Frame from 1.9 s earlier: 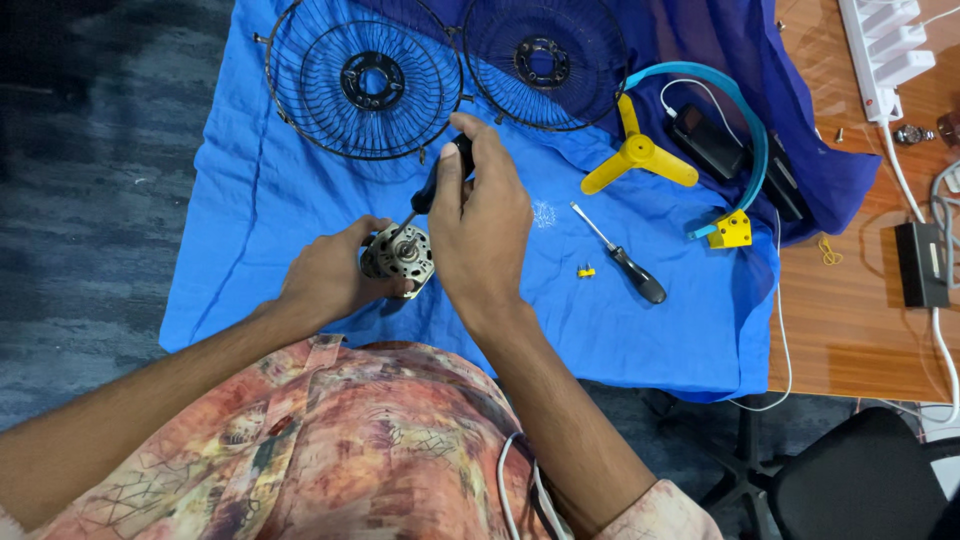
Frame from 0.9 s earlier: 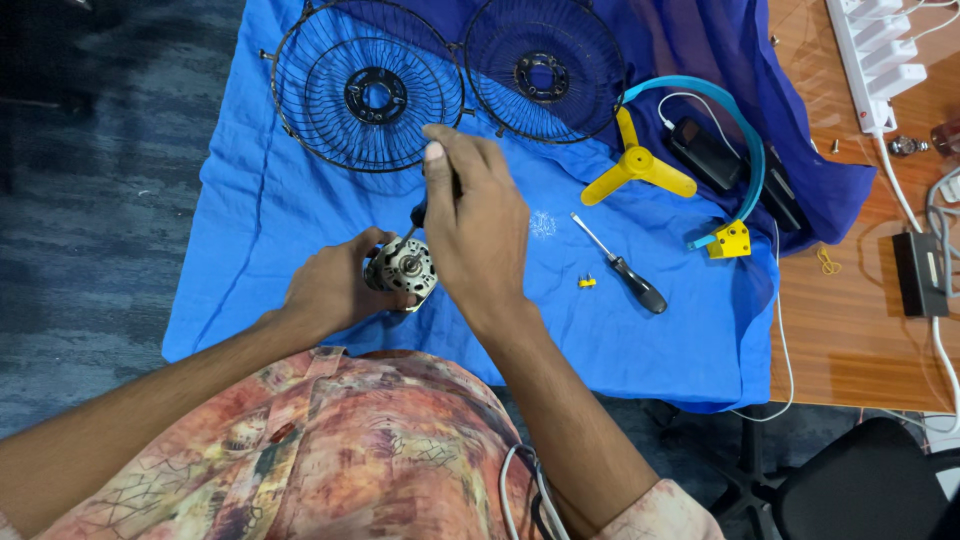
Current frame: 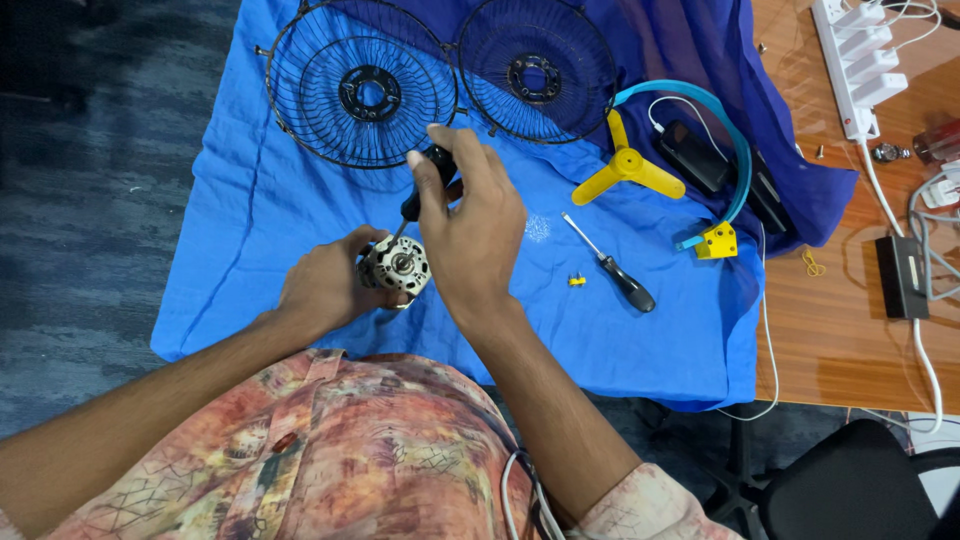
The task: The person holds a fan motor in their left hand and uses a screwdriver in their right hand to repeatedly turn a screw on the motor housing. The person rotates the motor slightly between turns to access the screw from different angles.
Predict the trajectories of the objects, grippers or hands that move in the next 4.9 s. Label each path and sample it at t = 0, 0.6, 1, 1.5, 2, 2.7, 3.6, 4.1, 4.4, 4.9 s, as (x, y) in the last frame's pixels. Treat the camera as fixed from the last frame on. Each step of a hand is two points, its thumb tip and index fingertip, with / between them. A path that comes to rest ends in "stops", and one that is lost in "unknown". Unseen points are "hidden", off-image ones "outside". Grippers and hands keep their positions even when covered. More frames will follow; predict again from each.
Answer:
screwdriver with thick black handle: (420, 195) (419, 198) (421, 205) (434, 208) (425, 204) (424, 206) (426, 212) stops
right hand: (415, 160)/(436, 142) (419, 162)/(439, 108) (431, 149)/(436, 128) (462, 142)/(469, 136) (431, 160)/(448, 148) (415, 185)/(436, 161) (425, 159)/(454, 153) (431, 188)/(447, 155) (426, 197)/(458, 161) (429, 184)/(459, 151)

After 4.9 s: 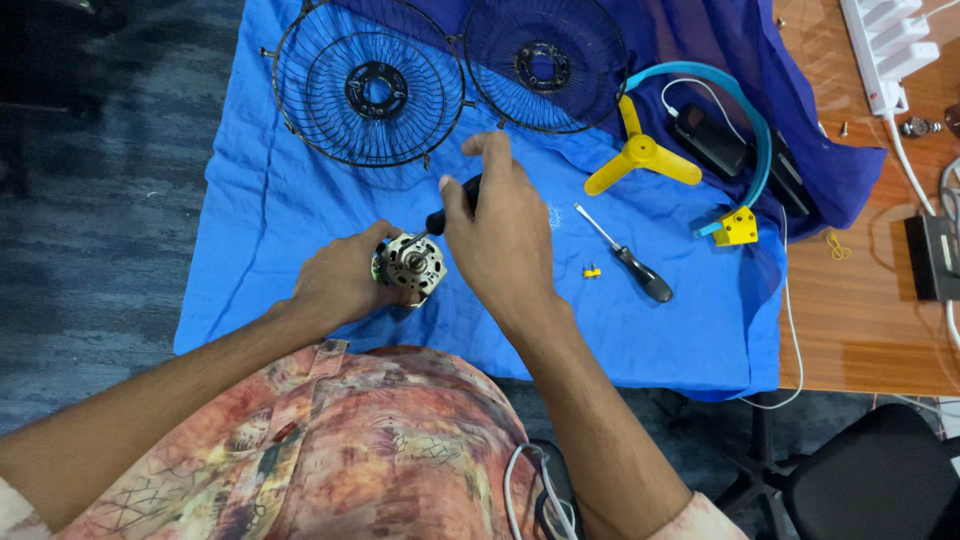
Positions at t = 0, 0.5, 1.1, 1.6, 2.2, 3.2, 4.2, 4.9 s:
right hand: (446, 186)/(475, 152) (438, 186)/(474, 177) (444, 183)/(471, 191) (436, 172)/(470, 180) (450, 183)/(481, 193) (451, 207)/(466, 182) (453, 180)/(489, 211) (454, 191)/(478, 178)

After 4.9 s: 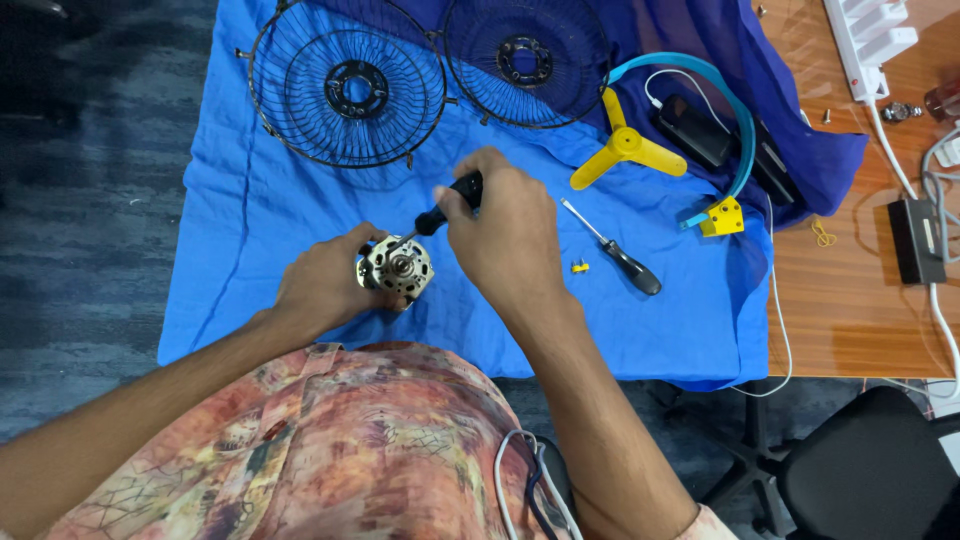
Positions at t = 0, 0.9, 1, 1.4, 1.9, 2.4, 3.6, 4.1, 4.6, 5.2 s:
screwdriver with thick black handle: (439, 213) (437, 219) (433, 213) (435, 217) (431, 234) (445, 218) (445, 210) (438, 213) (434, 213) (419, 222)
right hand: (437, 191)/(461, 177) (432, 178)/(471, 169) (437, 190)/(444, 157) (439, 206)/(449, 174) (424, 196)/(454, 188) (451, 189)/(472, 195) (450, 198)/(476, 182) (437, 192)/(475, 206) (431, 196)/(457, 149) (419, 197)/(447, 204)

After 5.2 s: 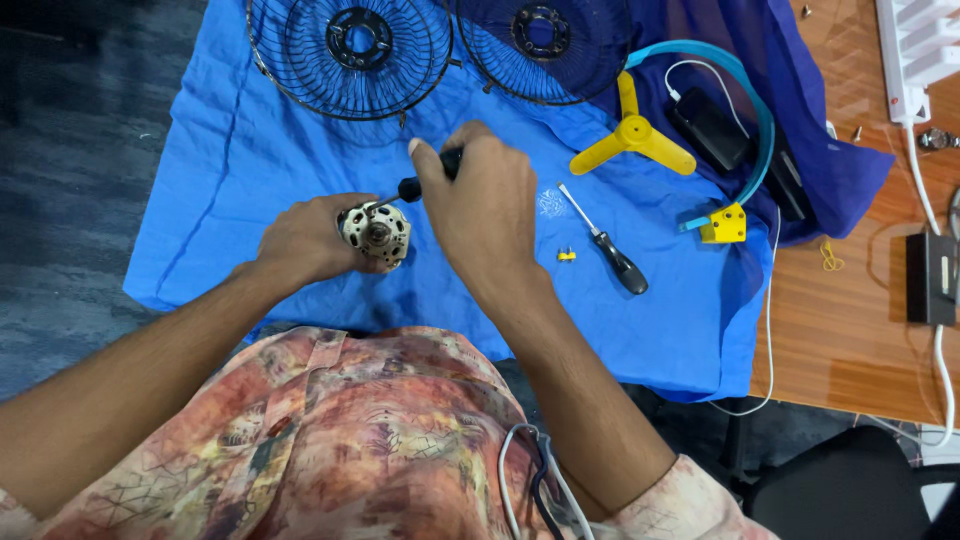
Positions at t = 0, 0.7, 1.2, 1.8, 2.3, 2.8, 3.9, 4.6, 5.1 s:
silver fan motor: (375, 234) (387, 235) (401, 235) stops
screwdriver with thick black handle: (420, 183) (430, 187) (443, 182) (447, 185) (440, 177) (441, 183) (437, 194) (435, 190) (434, 184)
left hand: (382, 274)/(375, 203) (391, 273)/(387, 208) (405, 274)/(402, 209) (407, 270)/(400, 206) (406, 270)/(402, 204) (404, 271)/(404, 211) (405, 272)/(402, 206) stops
right hand: (422, 158)/(450, 168) (437, 156)/(468, 184) (455, 153)/(478, 123) (465, 148)/(497, 178) (446, 156)/(487, 121) (452, 147)/(491, 170) (430, 165)/(475, 138) (438, 166)/(478, 136) (443, 162)/(463, 144)

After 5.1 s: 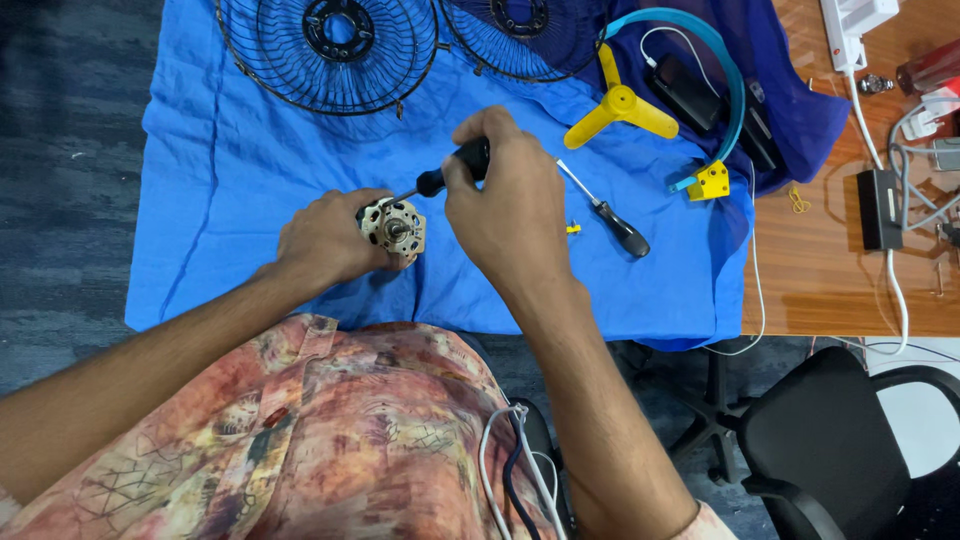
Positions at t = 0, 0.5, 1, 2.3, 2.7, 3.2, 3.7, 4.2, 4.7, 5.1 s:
right hand: (447, 154)/(465, 133) (457, 148)/(493, 152) (468, 173)/(482, 134) (447, 157)/(477, 128) (446, 158)/(463, 114) (456, 156)/(483, 177) (430, 162)/(456, 108) (441, 150)/(465, 143) (434, 157)/(481, 126) (439, 158)/(475, 127)

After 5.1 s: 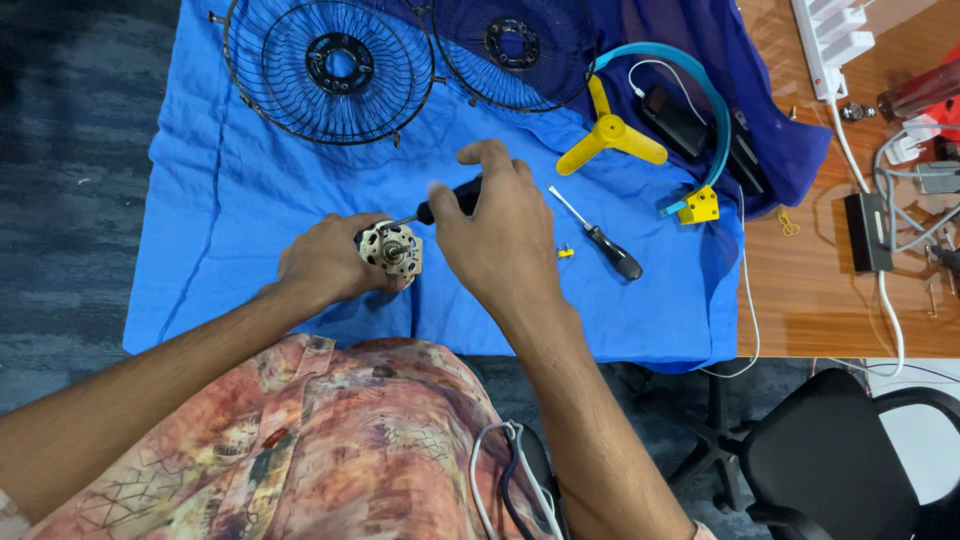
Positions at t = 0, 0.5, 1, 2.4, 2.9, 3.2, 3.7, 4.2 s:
right hand: (438, 186)/(472, 157) (433, 186)/(461, 175) (434, 185)/(465, 190) (439, 183)/(459, 155) (434, 183)/(461, 173) (437, 184)/(465, 153) (423, 183)/(445, 173) (430, 177)/(453, 155)

